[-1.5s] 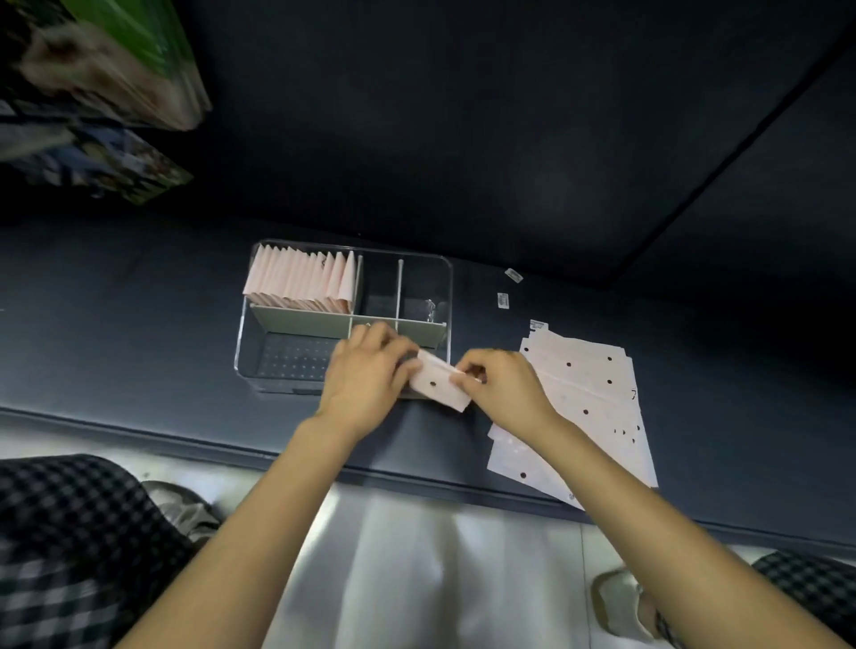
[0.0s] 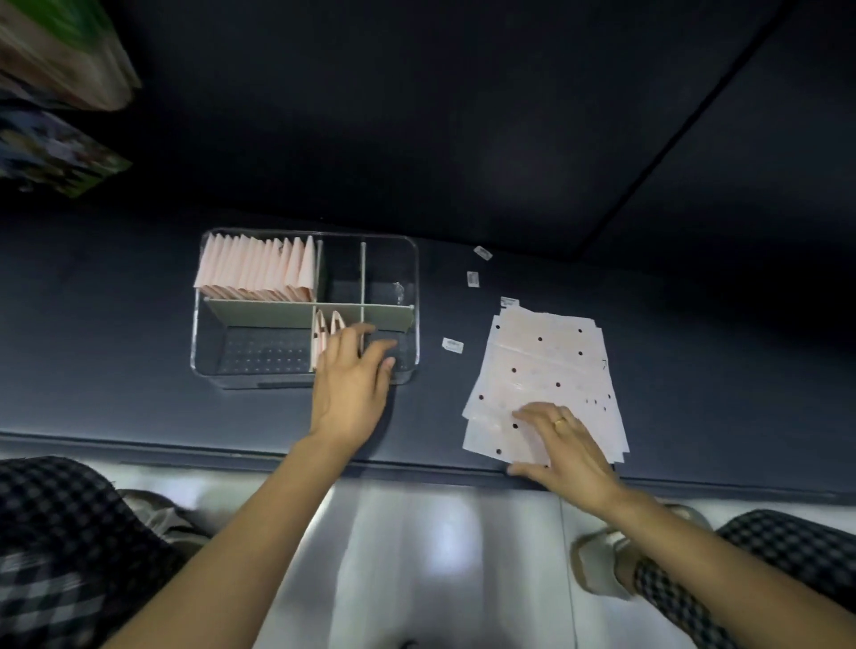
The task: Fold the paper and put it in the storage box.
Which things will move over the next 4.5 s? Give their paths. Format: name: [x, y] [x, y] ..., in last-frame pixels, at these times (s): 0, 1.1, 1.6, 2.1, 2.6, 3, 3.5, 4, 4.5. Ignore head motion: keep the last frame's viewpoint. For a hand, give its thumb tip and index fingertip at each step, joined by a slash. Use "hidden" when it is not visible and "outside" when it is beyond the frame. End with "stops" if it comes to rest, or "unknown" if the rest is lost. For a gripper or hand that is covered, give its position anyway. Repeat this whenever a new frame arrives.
pink dotted paper bag: [526, 399] [529, 371] [519, 365] [528, 368] [530, 361] [527, 344] [528, 344] [529, 356] [498, 382]
left hand: [383, 362]/[386, 347] [484, 387]/[469, 344] [515, 434]/[504, 378] [505, 430]/[509, 382] [480, 377]/[482, 356] [469, 346]/[454, 343] [526, 387]/[513, 342] [516, 381]/[511, 354] [468, 407]/[493, 389]
right hand: [507, 465]/[514, 414] [529, 342]/[528, 347] [526, 325]/[527, 334] [542, 407]/[544, 367] [557, 373]/[546, 361] [553, 347]/[580, 364] [554, 341]/[577, 365] [538, 376]/[556, 361] [509, 420]/[511, 389]

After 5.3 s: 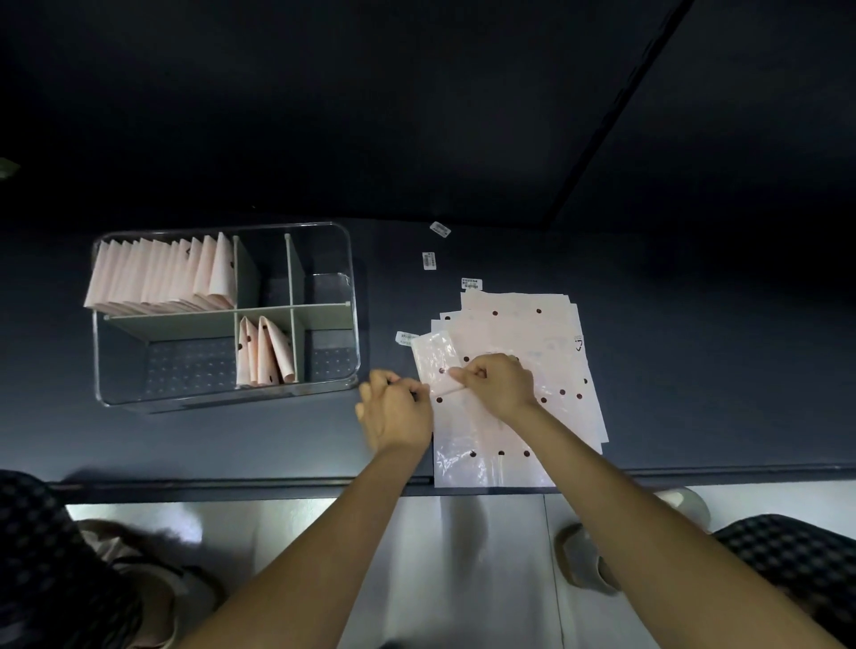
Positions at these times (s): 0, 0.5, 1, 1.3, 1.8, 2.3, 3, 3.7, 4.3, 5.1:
pink dotted paper bag: [437, 365] [437, 363] [429, 350] [369, 353] [316, 344] [302, 334] [271, 337] [262, 334] [277, 349] [277, 349]
left hand: [417, 382]/[419, 387] [438, 400]/[438, 361] [408, 352]/[402, 359] [377, 369]/[377, 333] [292, 349]/[308, 342] [271, 366]/[274, 358] [248, 361]/[234, 326] [253, 366]/[255, 318] [263, 359]/[257, 333] [453, 482]/[451, 416]
right hand: [449, 366]/[477, 389] [453, 359]/[474, 382] [457, 324]/[455, 347] [358, 335]/[362, 372] [312, 320]/[310, 332] [303, 322]/[309, 345] [272, 357]/[266, 370] [242, 348]/[252, 345] [392, 389]/[391, 360] [518, 434]/[503, 434]

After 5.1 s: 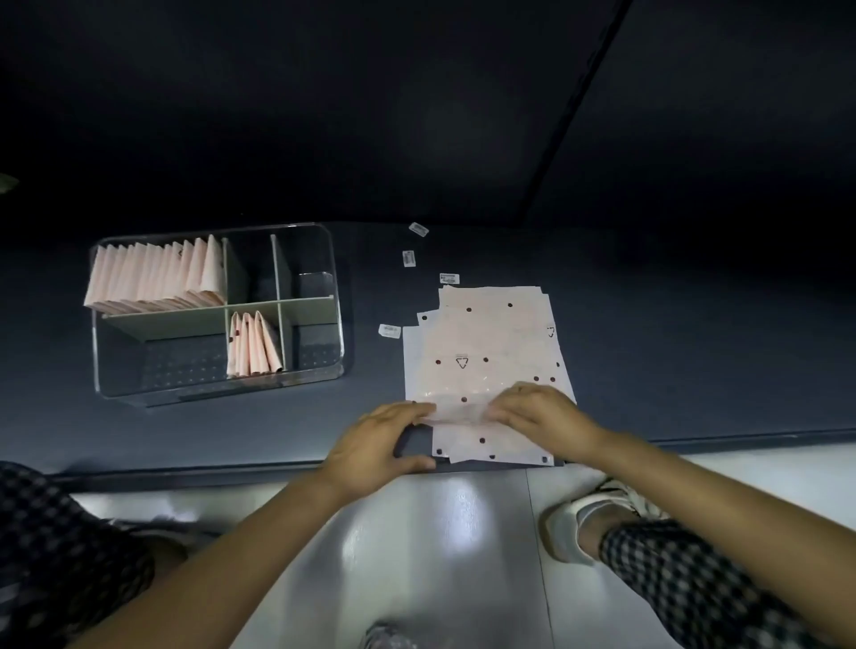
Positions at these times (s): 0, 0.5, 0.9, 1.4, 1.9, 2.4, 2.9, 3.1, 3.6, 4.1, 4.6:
pink dotted paper bag: [475, 388] [460, 366] [461, 366] [462, 379] [459, 363] [455, 344] [461, 340] [462, 340] [461, 355] [433, 371] [434, 355]
left hand: [435, 458]/[433, 398] [437, 416]/[430, 367] [456, 443]/[438, 382] [442, 441]/[442, 387] [439, 395]/[430, 356] [398, 352]/[396, 369] [476, 379]/[455, 328] [471, 387]/[452, 333] [473, 378]/[450, 351] [408, 398]/[445, 361] [415, 370]/[416, 358]
right hand: [494, 412]/[481, 413] [456, 331]/[462, 333] [461, 325]/[464, 309] [503, 425]/[502, 386] [511, 384]/[502, 378] [494, 335]/[512, 346] [495, 335]/[510, 345] [496, 335]/[511, 342] [486, 362]/[507, 348] [457, 429]/[451, 356] [446, 363]/[462, 379]

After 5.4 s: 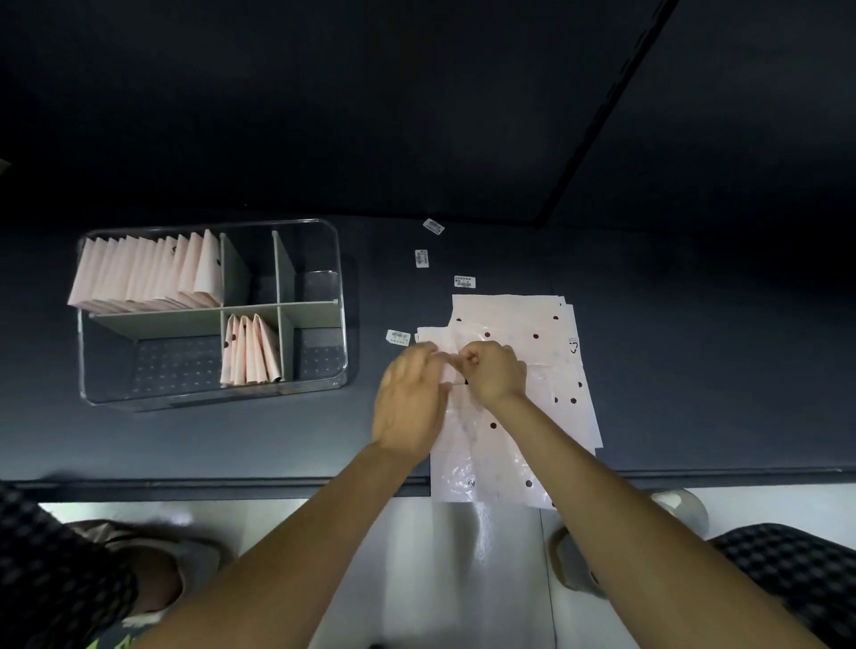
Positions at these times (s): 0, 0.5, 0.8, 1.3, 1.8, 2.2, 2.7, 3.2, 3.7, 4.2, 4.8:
pink dotted paper bag: [445, 361] [435, 354] [434, 356] [431, 355] [331, 340] [301, 339] [275, 341] [261, 346] [273, 346] stops
pink dotted paper bag: hidden hidden hidden hidden [495, 397] [495, 397] [495, 397] [495, 397] [495, 397] [496, 427] [490, 421]
left hand: [443, 379]/[439, 346] [449, 402]/[435, 344] [436, 405]/[425, 346] [419, 364]/[418, 358] [338, 362]/[337, 340] [253, 363]/[264, 352] [251, 366]/[243, 354] [254, 368]/[238, 344] [312, 378]/[307, 363] [437, 506]/[451, 451] [437, 429]/[415, 446]
right hand: [453, 348]/[459, 371] [432, 395]/[437, 349] [435, 390]/[445, 345] [446, 340]/[435, 334] [312, 336]/[317, 345] [316, 321]/[312, 349] [281, 314]/[290, 325] [258, 338]/[278, 345] [422, 441]/[429, 392] [528, 504]/[509, 454] [513, 413]/[527, 424]

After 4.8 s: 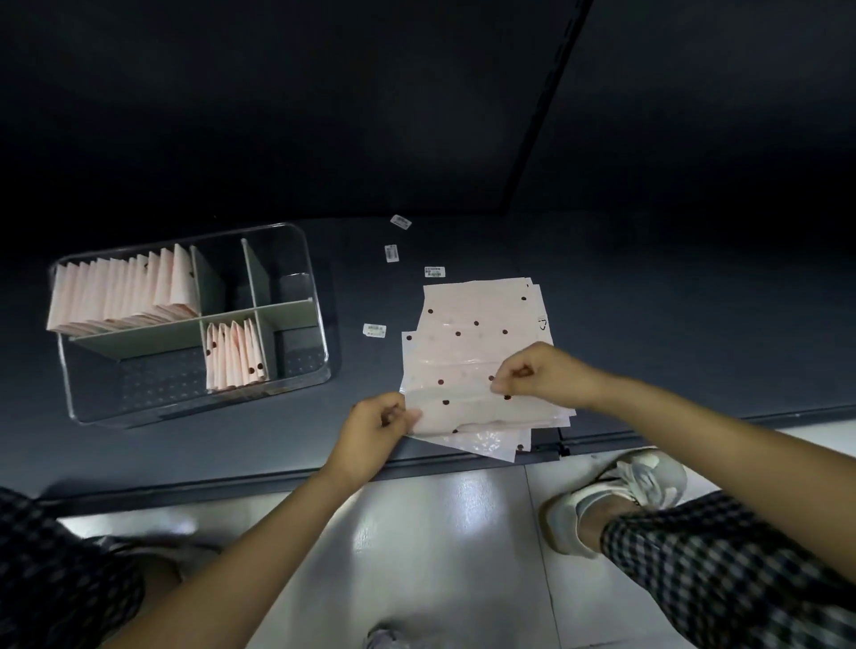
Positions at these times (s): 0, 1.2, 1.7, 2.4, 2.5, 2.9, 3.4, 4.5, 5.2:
pink dotted paper bag: [468, 399] [463, 380] [473, 383] [463, 350] [463, 347] [476, 345] [466, 342] [459, 328] [406, 395]
left hand: [418, 412]/[398, 429] [458, 451]/[442, 386] [447, 432]/[438, 384] [411, 358]/[405, 354] [411, 351]/[398, 358] [468, 366]/[458, 330] [477, 386]/[459, 331] [455, 328]/[467, 338] [370, 367]/[368, 359]
right hand: [489, 389]/[501, 397] [472, 331]/[476, 307] [503, 430]/[508, 400] [506, 360]/[512, 367] [509, 348]/[528, 370] [513, 337]/[519, 363] [463, 345]/[470, 308] [464, 316]/[448, 330] [417, 365]/[398, 358]

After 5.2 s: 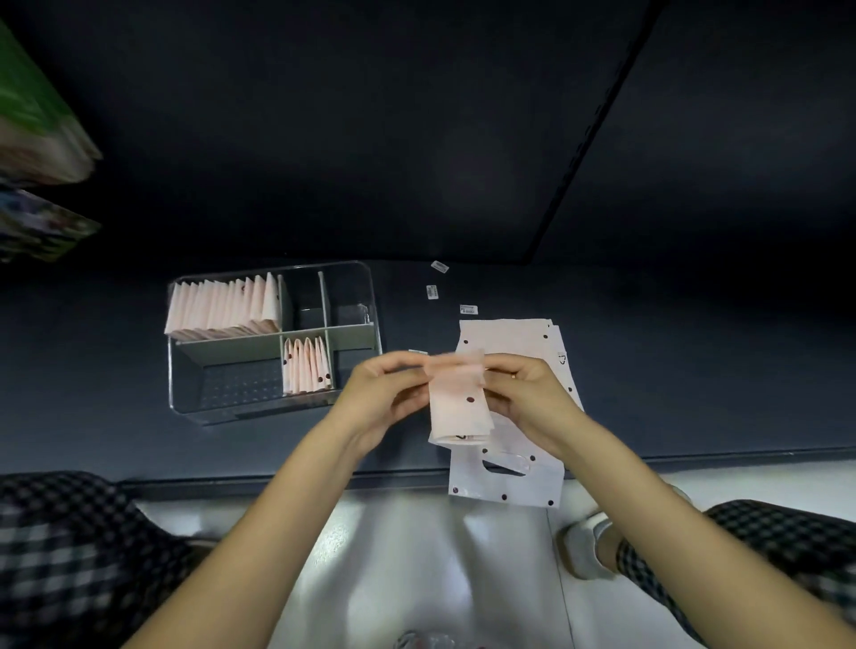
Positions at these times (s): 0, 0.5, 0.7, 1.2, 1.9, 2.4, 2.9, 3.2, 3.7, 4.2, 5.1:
pink dotted paper bag: [457, 400] [445, 416] [434, 421] [426, 390] [375, 359] [366, 359] [340, 355] [324, 354] [317, 362] [325, 365] [325, 365]
pink dotted paper bag: [511, 431] [511, 431] [511, 431] [511, 431] [511, 431] [511, 431] [511, 431] [511, 431] [511, 431] [511, 431] [504, 413]
left hand: [433, 373]/[435, 364] [429, 371]/[436, 383] [424, 371]/[433, 384] [414, 390]/[415, 393] [334, 361]/[322, 340] [324, 391]/[322, 349] [312, 420]/[320, 373] [313, 411]/[313, 369] [316, 398]/[319, 356] [336, 396]/[326, 369] [464, 418]/[466, 429]
right hand: [471, 373]/[458, 366] [466, 384]/[451, 388] [454, 365]/[433, 360] [441, 357]/[435, 362] [384, 351]/[379, 345] [375, 351]/[369, 343] [348, 344]/[344, 348] [330, 337]/[340, 333] [320, 360]/[335, 377] [412, 405]/[416, 384] [540, 429]/[537, 426]

